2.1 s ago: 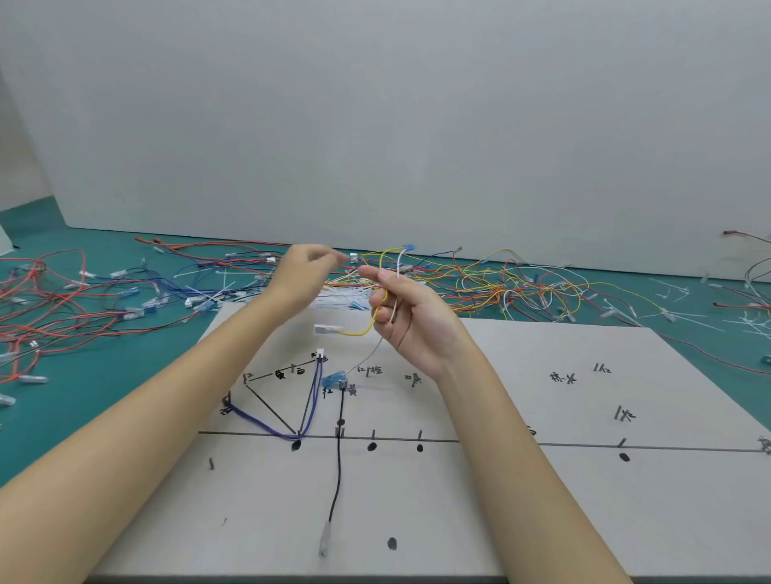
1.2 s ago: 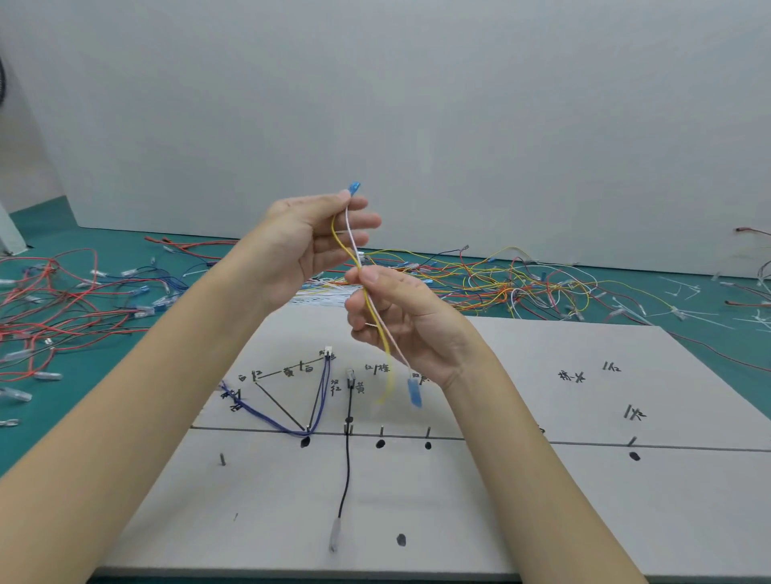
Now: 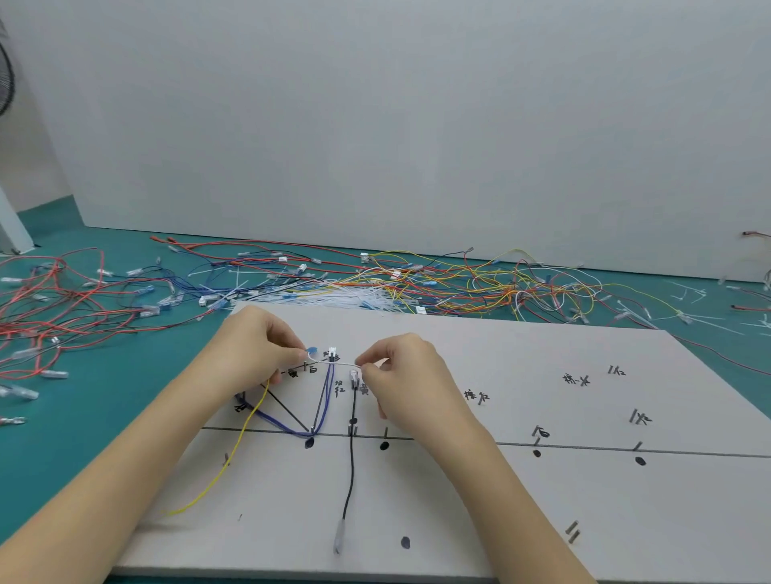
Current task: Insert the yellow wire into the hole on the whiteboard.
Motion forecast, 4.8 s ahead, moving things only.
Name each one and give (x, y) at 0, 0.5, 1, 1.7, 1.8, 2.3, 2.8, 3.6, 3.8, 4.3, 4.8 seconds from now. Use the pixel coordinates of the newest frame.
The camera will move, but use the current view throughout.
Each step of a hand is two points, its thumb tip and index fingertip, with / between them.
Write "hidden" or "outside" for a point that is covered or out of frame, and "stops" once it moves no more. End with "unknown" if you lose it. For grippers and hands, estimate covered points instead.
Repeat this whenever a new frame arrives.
yellow and white wire with blue connectors: (279, 379) (284, 388) (288, 405) (315, 429) (316, 428) (323, 423) (329, 422) (329, 421) (329, 420) (319, 404) (316, 404)
left hand: (305, 352)/(306, 359) (293, 368)/(306, 368) (292, 381)/(296, 387) (313, 410)/(323, 398) (315, 405)/(325, 400) (302, 401)/(322, 406) (337, 436)/(329, 416) (319, 446)/(332, 362) (314, 446)/(331, 380) (257, 420)/(262, 396) (245, 393)/(249, 367)
right hand: (374, 364)/(352, 360) (351, 391)/(336, 395) (332, 434)/(326, 453) (328, 430)/(330, 460) (314, 411)/(323, 446) (329, 427)/(327, 454) (330, 421)/(322, 443) (335, 413)/(314, 436) stops

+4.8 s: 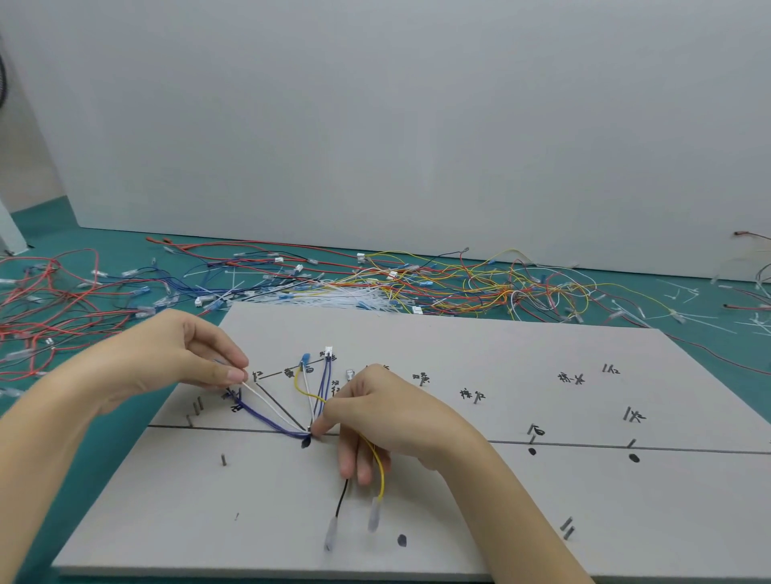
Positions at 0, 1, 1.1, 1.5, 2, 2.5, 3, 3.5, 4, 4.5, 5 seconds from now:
yellow and white wire with blue connectors: (313, 403) (312, 405) (313, 406) (315, 407) (313, 419) (313, 428) (315, 430) stops
left hand: (242, 392)/(246, 367) (233, 399)/(242, 376) (233, 400)/(246, 375) (279, 371)/(276, 366) (310, 402)/(309, 419) (308, 421)/(304, 432) (310, 426)/(312, 424) (308, 421)/(348, 431) (302, 425)/(342, 441) (325, 444)/(354, 450) (343, 450)/(351, 456)
right hand: (330, 418)/(316, 436) (324, 420)/(325, 444) (323, 419)/(327, 443) (319, 419)/(329, 448) (324, 426)/(329, 451) (349, 427)/(349, 436) (370, 410)/(373, 423) (362, 391)/(382, 394) (363, 364)/(367, 369) (341, 361)/(342, 362) (356, 357)/(346, 357)

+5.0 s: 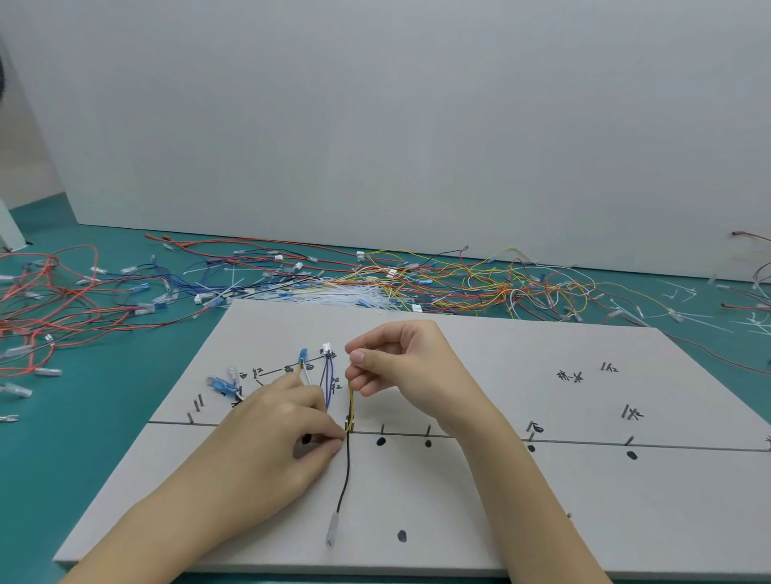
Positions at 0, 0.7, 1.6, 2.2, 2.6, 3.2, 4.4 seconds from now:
left hand: (343, 446)/(351, 452) (343, 445)/(346, 453) (344, 440)/(346, 449) (356, 424)/(358, 417) (359, 383)/(361, 388) (355, 380)/(361, 380) (341, 361)/(350, 356)
right hand: (356, 355)/(346, 354) (357, 353)/(349, 360) (346, 366)/(354, 358) (350, 365)/(353, 372) (357, 366)/(351, 365) (358, 367)/(351, 360) (355, 357)/(350, 362)

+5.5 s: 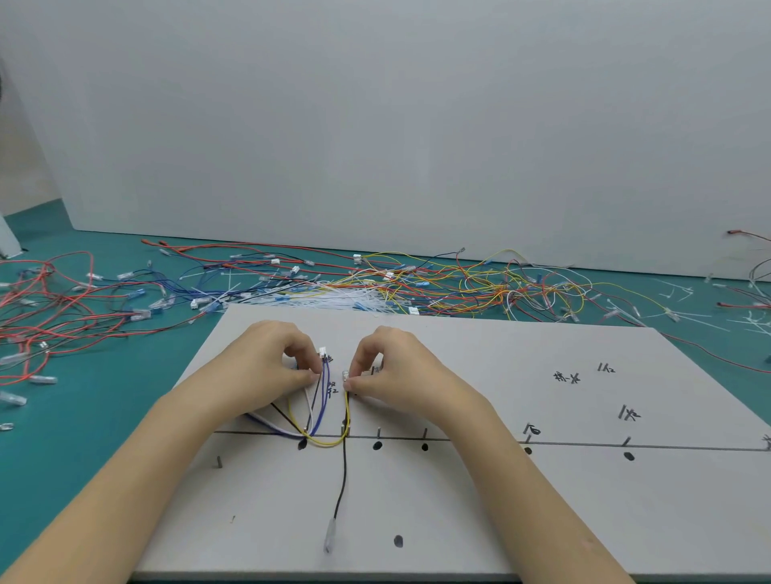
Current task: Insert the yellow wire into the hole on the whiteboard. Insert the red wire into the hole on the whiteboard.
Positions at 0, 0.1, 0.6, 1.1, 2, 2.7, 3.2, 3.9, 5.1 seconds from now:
left hand: (317, 374)/(325, 374) (317, 374)/(321, 372) (306, 367)/(306, 369) (305, 344)/(304, 358) (271, 277)/(269, 266) (281, 283)/(281, 272) (264, 282)/(274, 284) (277, 249)/(265, 261) (295, 248)/(278, 266)
right hand: (342, 378)/(350, 378) (343, 378)/(351, 378) (344, 378)/(345, 382) (341, 361)/(348, 371) (354, 352)/(356, 365) stops

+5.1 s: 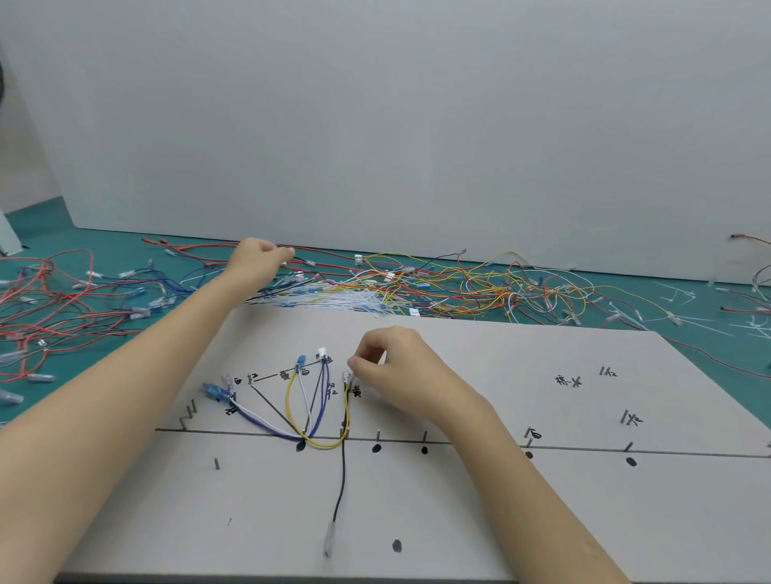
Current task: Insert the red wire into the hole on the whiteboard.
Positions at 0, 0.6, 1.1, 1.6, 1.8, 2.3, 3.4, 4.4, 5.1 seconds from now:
long red wire with blue connector: (307, 249) (311, 250) (297, 222) (297, 207) (335, 234) (411, 337) (395, 418) (418, 372) (426, 432)
left hand: (296, 247)/(279, 266) (310, 247)/(291, 264) (269, 232)/(268, 242) (263, 186)/(263, 229) (330, 228)/(311, 279) (412, 367)/(377, 387) (341, 246)/(364, 263) (214, 300)/(225, 316) (167, 392)/(171, 393)
right hand: (354, 355)/(355, 370) (354, 355)/(355, 369) (354, 355)/(355, 370) (357, 331)/(357, 346) (395, 282)/(374, 294) (396, 296)/(386, 284) (381, 414)/(377, 411) (440, 371)/(431, 382) (455, 433)/(479, 442)

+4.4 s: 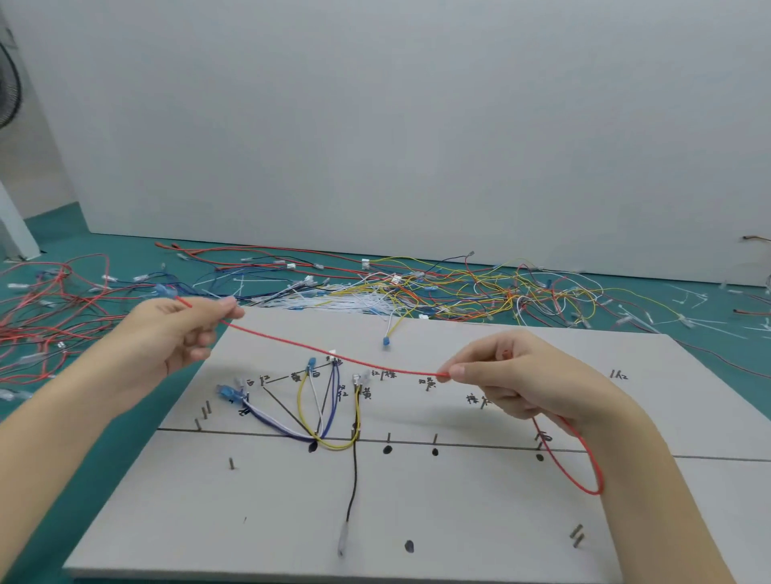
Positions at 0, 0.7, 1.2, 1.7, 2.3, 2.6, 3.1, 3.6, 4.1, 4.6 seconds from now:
long red wire with blue connector: (428, 374) (436, 434) (437, 434) (437, 441) (435, 451) (436, 455) (435, 459) (436, 454) (443, 449) (457, 454)
left hand: (228, 303)/(238, 319) (181, 394)/(184, 395) (192, 394)/(200, 396) (197, 393)/(203, 378) (303, 416)/(310, 417) (297, 420)/(311, 421) (247, 390)/(263, 383) (348, 422)/(360, 425) (435, 434)/(435, 444) (441, 432)/(450, 442)
right hand: (450, 374)/(442, 385) (465, 436)/(489, 444) (477, 430)/(499, 434) (486, 442)/(507, 444) (489, 454)/(505, 455) (492, 462)/(504, 461) (498, 461)/(505, 462) (492, 462)/(505, 463) (483, 443)/(500, 451) (536, 459)/(536, 453)

